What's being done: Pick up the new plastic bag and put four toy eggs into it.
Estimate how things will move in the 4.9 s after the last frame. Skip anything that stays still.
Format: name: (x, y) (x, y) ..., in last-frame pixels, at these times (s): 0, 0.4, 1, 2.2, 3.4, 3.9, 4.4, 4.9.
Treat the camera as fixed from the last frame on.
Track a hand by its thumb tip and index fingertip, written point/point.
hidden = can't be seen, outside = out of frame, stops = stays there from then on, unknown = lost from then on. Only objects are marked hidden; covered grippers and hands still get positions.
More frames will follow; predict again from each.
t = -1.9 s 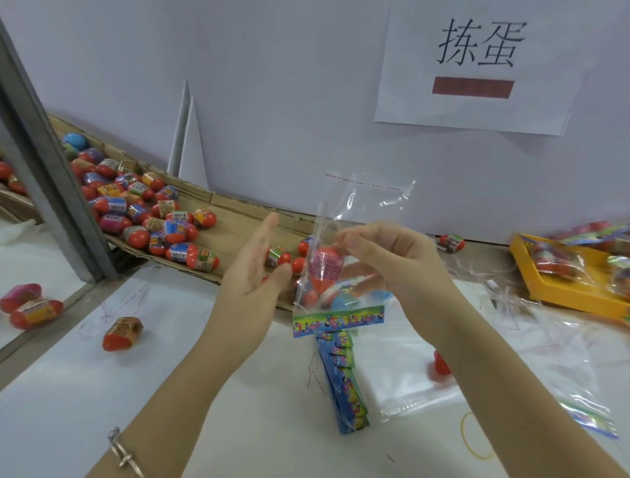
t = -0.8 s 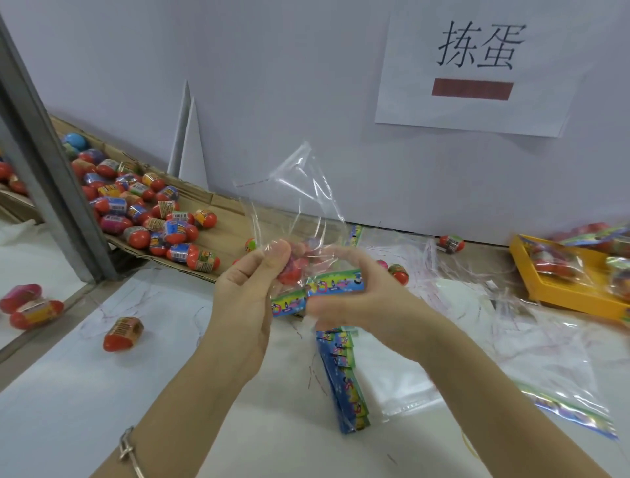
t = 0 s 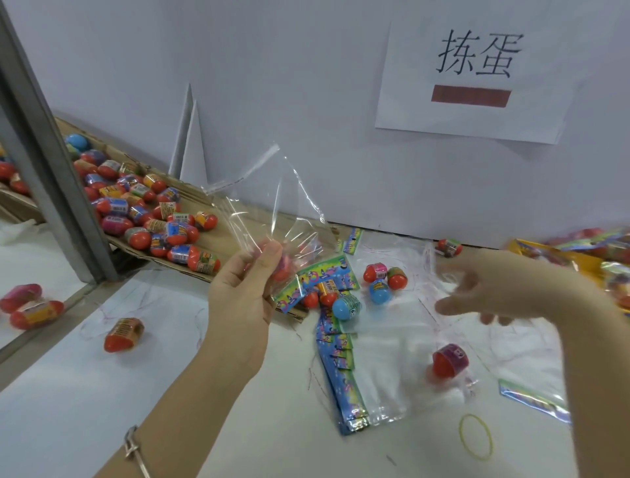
clear plastic bag with colorful header: (281, 232) (280, 229) (305, 238) (358, 283) (363, 268) (341, 256) (340, 257) (342, 262)
red toy egg with pink wrapper: (281, 266) (280, 267) (291, 262) (331, 300) (326, 282) (318, 274) (316, 273) (320, 283)
red toy egg with magenta printed wrapper: (449, 362) (449, 362) (449, 362) (417, 238) (363, 261) (359, 268) (353, 282) (357, 285)
left hand: (277, 249)/(282, 247) (277, 250)/(279, 243) (305, 266)/(304, 247) (354, 317)/(354, 276) (349, 292)/(345, 259) (331, 277)/(336, 250) (325, 275)/(333, 247) (334, 284)/(337, 263)
right hand: (417, 307)/(404, 260) (466, 279)/(448, 235) (470, 285)/(477, 272) (404, 227)/(388, 227) (339, 293)/(347, 223) (348, 276)/(341, 244) (346, 267)/(340, 266) (338, 251)/(332, 261)

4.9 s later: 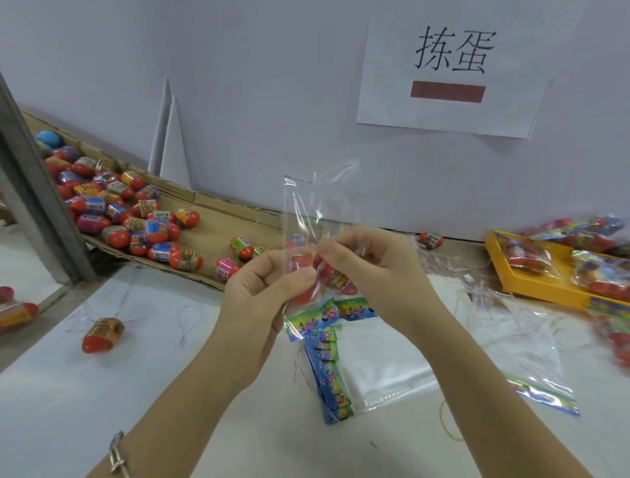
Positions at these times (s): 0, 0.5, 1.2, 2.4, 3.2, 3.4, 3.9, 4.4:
clear plastic bag with colorful header: (323, 254) (323, 255) (324, 258) (320, 233) (316, 255) (307, 249) (306, 261) (276, 251)
red toy egg with pink wrapper: (301, 276) (307, 278) (303, 284) (301, 247) (302, 281) (293, 273) (284, 290) (263, 284)
red toy egg with magenta printed wrapper: (339, 277) (343, 273) (347, 277) (336, 247) (337, 278) (326, 273) (321, 283) (298, 275)
left hand: (315, 275)/(318, 255) (324, 295)/(319, 264) (318, 307)/(318, 272) (290, 262)/(292, 236) (305, 266)/(314, 254) (287, 257)/(302, 247) (302, 264)/(312, 255) (283, 255)/(285, 245)
right hand: (319, 244)/(313, 254) (318, 301)/(317, 275) (328, 304)/(325, 283) (331, 282)/(329, 258) (336, 253)/(327, 262) (332, 241)/(325, 254) (320, 250)/(319, 258) (349, 291)/(344, 275)

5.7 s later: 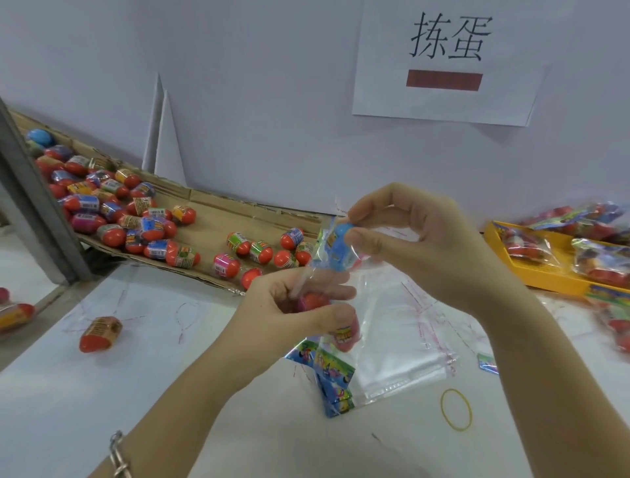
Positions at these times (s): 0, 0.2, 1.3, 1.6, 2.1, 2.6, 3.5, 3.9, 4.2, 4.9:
clear plastic bag with colorful header: (328, 301) (329, 301) (278, 251) (284, 254) (320, 272) (323, 275) (329, 282) (325, 280) (318, 271) (309, 284)
red toy egg with pink wrapper: (312, 307) (315, 321) (260, 281) (266, 284) hidden hidden hidden (303, 312) (294, 305) (293, 315)
red toy egg with magenta printed wrapper: (344, 330) (344, 324) (293, 278) (296, 282) (321, 306) (324, 309) (332, 312) (334, 311) (328, 302) (331, 311)
blue toy egg with blue wrapper: (340, 246) (337, 262) (259, 234) (267, 237) (307, 262) (310, 265) (318, 269) (310, 260) (299, 252) (291, 268)
blue toy egg with green wrapper: hidden hidden (332, 300) (357, 232) (379, 188) (384, 202) (360, 245) (354, 275) (344, 263) (326, 264)
left hand: (361, 318)/(356, 282) (346, 289)/(356, 286) (280, 247)/(292, 243) (288, 250)/(297, 244) (326, 282)/(334, 266) (331, 287)/(337, 267) (341, 299)/(348, 282) (339, 290)/(339, 273) (334, 277)/(328, 258) (261, 239)/(282, 225)
right hand: (344, 236)/(350, 225) (337, 248)/(348, 245) (318, 286)/(312, 276) (350, 225)/(353, 223) (368, 188)/(371, 151) (368, 224)/(384, 180) (341, 235)/(341, 228) (351, 204)/(340, 199) (334, 279)/(328, 223) (325, 252)/(320, 265)

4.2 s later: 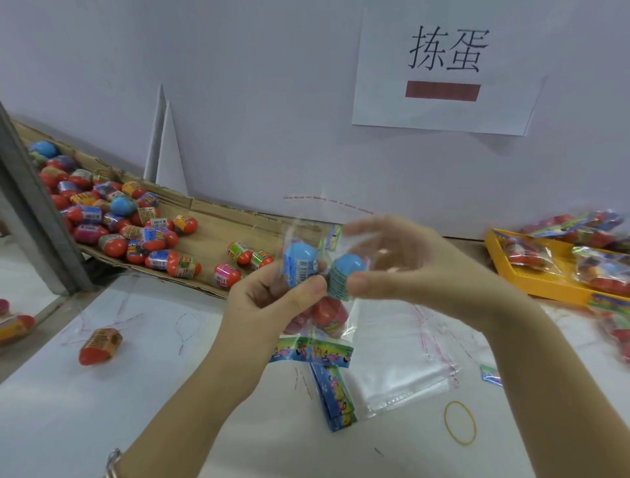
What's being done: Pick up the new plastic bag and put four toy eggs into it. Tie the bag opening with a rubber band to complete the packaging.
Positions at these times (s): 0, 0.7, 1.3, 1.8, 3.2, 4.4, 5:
clear plastic bag with colorful header: (320, 284) (311, 297) (313, 325) (319, 332) (270, 302) (280, 303) (297, 307)
red toy egg with pink wrapper: (296, 318) (295, 328) (296, 349) hidden (247, 322) (258, 330) (279, 332)
red toy egg with magenta printed wrapper: (330, 315) (333, 324) (327, 353) (314, 358) (282, 321) (291, 328) (313, 333)
blue toy egg with blue wrapper: (300, 264) (292, 280) (309, 312) (322, 316) (258, 280) (270, 288) (292, 294)
blue toy egg with green wrapper: (345, 276) (328, 276) hidden hidden (284, 278) (295, 288) (316, 290)
left hand: (336, 289)/(329, 270) (262, 251)/(284, 237) (287, 262)/(291, 231) (302, 279)/(302, 247) (222, 239)/(231, 223) (237, 247)/(245, 229) (258, 255)/(268, 239)
right hand: (336, 293)/(329, 235) (327, 265)/(322, 277) (306, 241)/(298, 235) (332, 226)/(331, 250) (442, 278)/(419, 261) (444, 268)/(428, 249) (320, 278)/(321, 263)

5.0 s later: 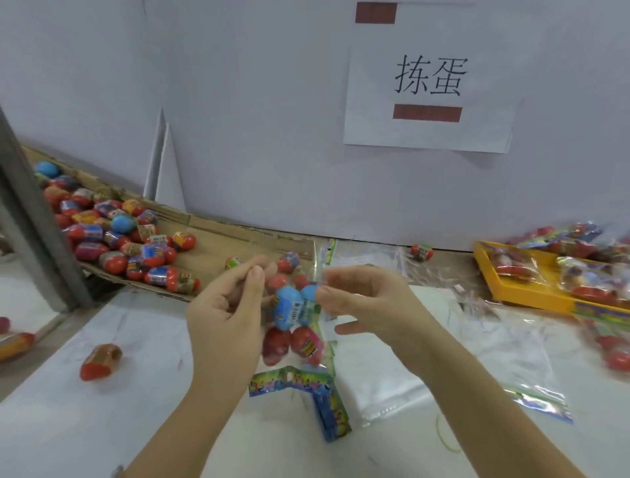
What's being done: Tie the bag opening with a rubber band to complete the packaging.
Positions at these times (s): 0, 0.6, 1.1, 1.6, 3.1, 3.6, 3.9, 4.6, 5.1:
clear plastic bag with colorful header: (292, 320) (316, 311) (317, 310) (317, 315) (323, 313) (326, 312) (330, 310) (373, 305) (358, 299)
red toy egg with pink wrapper: (275, 345) (298, 334) (297, 330) (298, 333) (302, 329) (305, 325) (313, 324) (356, 322) (342, 313)
red toy egg with magenta printed wrapper: (307, 345) (332, 330) (334, 327) (335, 331) (339, 322) (340, 318) (348, 317) (393, 312) (378, 306)
blue toy egg with blue wrapper: (287, 307) (299, 290) (298, 284) (300, 288) (299, 288) (299, 286) (304, 285) (341, 282) (330, 277)
blue toy egg with green wrapper: (310, 304) (327, 290) (327, 283) (328, 290) (330, 287) (328, 287) (334, 286) (372, 279) (360, 277)
left hand: (255, 271)/(264, 256) (280, 276)/(289, 266) (272, 274)/(286, 266) (273, 282)/(286, 264) (260, 290)/(289, 291) (313, 305)/(271, 302) (306, 293)/(312, 269) (269, 271)/(284, 266) (316, 294)/(323, 292)
right hand: (313, 292)/(315, 278) (343, 268)/(339, 270) (347, 265)/(346, 266) (355, 273)/(345, 263) (351, 268)/(364, 267) (353, 263)/(362, 268) (360, 266)/(367, 269) (399, 253)/(387, 257) (389, 251)/(380, 259)

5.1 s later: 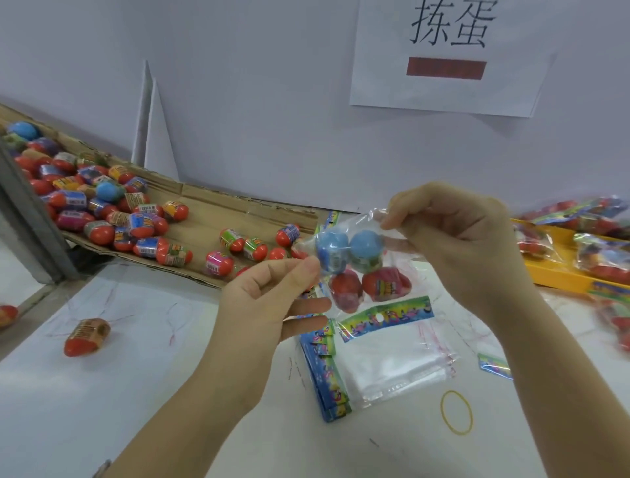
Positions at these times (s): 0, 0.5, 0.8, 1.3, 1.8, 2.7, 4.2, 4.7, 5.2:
clear plastic bag with colorful header: (364, 276) (351, 277) (350, 284) (343, 297) (335, 289) (316, 324) (325, 328) (358, 334) (364, 352)
red toy egg with pink wrapper: (345, 291) (333, 291) (332, 298) (322, 309) (316, 299) (299, 329) (299, 335) (337, 341) (345, 359)
red toy egg with magenta printed wrapper: (386, 284) (371, 285) (369, 292) (363, 305) (353, 301) (331, 334) (342, 342) (376, 344) (382, 363)
blue toy egg with blue wrapper: (333, 250) (321, 256) (325, 258) (319, 264) (315, 262) (307, 290) (318, 281) (342, 298) (349, 315)
blue toy egg with green wrapper: (366, 251) (354, 256) (357, 258) (350, 267) (345, 267) (330, 297) (346, 301) (369, 307) (375, 326)
left hand: (316, 269)/(324, 267) (300, 263)/(310, 268) (298, 263)/(313, 278) (294, 262)/(303, 275) (293, 256)/(304, 272) (296, 277)/(304, 283) (333, 313)/(344, 285) (335, 294)/(349, 297) (332, 299)/(347, 295)
right hand: (401, 222)/(391, 230) (386, 228)/(372, 237) (395, 233)/(378, 237) (387, 240)/(374, 246) (374, 239)/(360, 231) (318, 311)/(306, 272) (409, 200)/(370, 210) (388, 303)/(380, 299) (391, 320)/(392, 315)

